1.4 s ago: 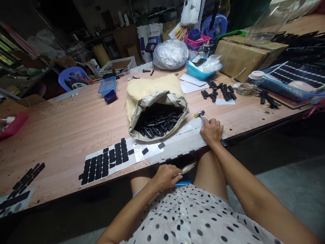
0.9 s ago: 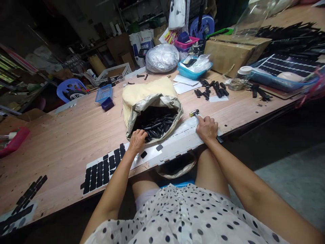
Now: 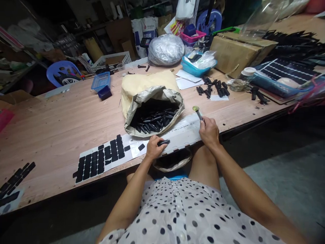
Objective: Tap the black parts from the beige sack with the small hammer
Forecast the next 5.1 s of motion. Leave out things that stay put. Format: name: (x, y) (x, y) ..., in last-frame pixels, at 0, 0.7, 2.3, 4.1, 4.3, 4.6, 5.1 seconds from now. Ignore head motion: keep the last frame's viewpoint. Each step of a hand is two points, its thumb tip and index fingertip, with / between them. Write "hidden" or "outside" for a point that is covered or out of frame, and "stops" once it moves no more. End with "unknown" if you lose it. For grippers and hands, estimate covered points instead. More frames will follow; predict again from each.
small hammer with yellow tip: (201, 117) (172, 144) (189, 132) (198, 117) stops
right hand: (199, 122)/(196, 118) (176, 149)/(168, 142) (191, 136)/(185, 128) (199, 120)/(197, 115) stops

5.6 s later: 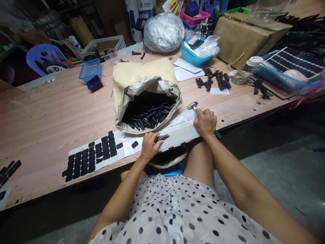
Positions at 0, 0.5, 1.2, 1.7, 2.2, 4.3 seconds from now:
small hammer with yellow tip: (197, 112) (196, 111) (197, 111) (202, 110) (169, 140) (198, 114)
left hand: (160, 139)/(160, 136) (160, 141)/(160, 136) (159, 142)/(158, 137) (160, 139)/(160, 136) (162, 139)/(162, 136) (165, 160)/(165, 157)
right hand: (197, 116)/(196, 110) (197, 116)/(195, 110) (198, 114)/(198, 111) (202, 113)/(202, 113) (172, 144)/(165, 136) (194, 115)/(199, 108)

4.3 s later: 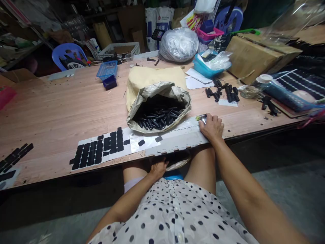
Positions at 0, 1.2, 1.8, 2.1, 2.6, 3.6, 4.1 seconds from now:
black plastic part: hidden hidden (160, 125) (164, 140) stops
left hand: (167, 163)/(166, 160) (207, 72)/(204, 76) (158, 127)/(158, 126) (163, 142)/(163, 139) stops
right hand: (200, 122)/(206, 116) (200, 121)/(206, 116) (201, 121)/(206, 116) (201, 121)/(207, 116) (201, 121)/(207, 115) (204, 122)/(210, 115) (205, 132)/(206, 131)

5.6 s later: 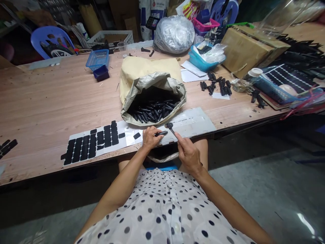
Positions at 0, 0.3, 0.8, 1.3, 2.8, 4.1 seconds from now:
small hammer with yellow tip: (175, 135) (177, 134) (180, 135) (179, 133) (193, 111) (194, 111)
black plastic part: (161, 134) (161, 133) (163, 133) (163, 132) (162, 135) (172, 151)
left hand: (162, 135)/(163, 132) (161, 134)/(162, 132) (163, 133)/(163, 133) (163, 133)/(165, 132) (161, 129)/(163, 138) (169, 146)/(173, 154)
right hand: (179, 143)/(173, 133) (181, 142)/(175, 132) (183, 142)/(177, 133) (181, 141)/(176, 132) (194, 117)/(193, 111) (194, 117)/(194, 112)

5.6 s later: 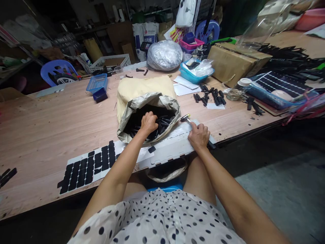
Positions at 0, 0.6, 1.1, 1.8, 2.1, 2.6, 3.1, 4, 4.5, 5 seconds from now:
small hammer with yellow tip: (190, 123) (192, 124) (174, 149) (172, 151) (194, 132) (195, 121) (194, 121) (194, 121) (194, 121) (198, 122)
left hand: (155, 124)/(159, 122) (161, 152)/(163, 150) (162, 151)/(162, 148) (163, 150)/(163, 148) (163, 149)/(163, 147) (162, 152)/(164, 152) (170, 181)/(171, 179) (145, 133)/(151, 132) (161, 148)/(163, 144) (164, 150)/(164, 148)
right hand: (192, 130)/(190, 124) (194, 128)/(191, 122) (179, 154)/(172, 146) (179, 156)/(171, 148) (196, 137)/(192, 129) (197, 125)/(195, 122) (197, 126)/(196, 123) (195, 126)/(194, 121) (196, 125)/(194, 122) (199, 127)/(197, 121)

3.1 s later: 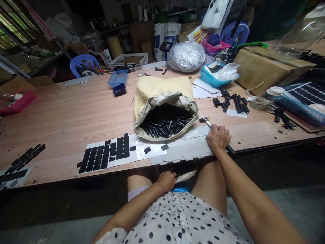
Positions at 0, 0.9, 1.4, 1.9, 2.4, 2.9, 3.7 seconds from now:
small hammer with yellow tip: (209, 125) (209, 125) (209, 125) (214, 127) (184, 153) (187, 151) (203, 125)
left hand: (176, 181)/(177, 179) (157, 130)/(163, 130) (172, 146)/(174, 144) (174, 149)/(175, 147) (175, 149)/(175, 148) (174, 148)/(175, 147) (174, 147)/(174, 146)
right hand: (212, 130)/(210, 127) (210, 130)/(209, 126) (210, 129)/(209, 126) (215, 132)/(213, 126) (188, 159)/(181, 149) (190, 158)/(184, 148) (207, 129)/(202, 124)

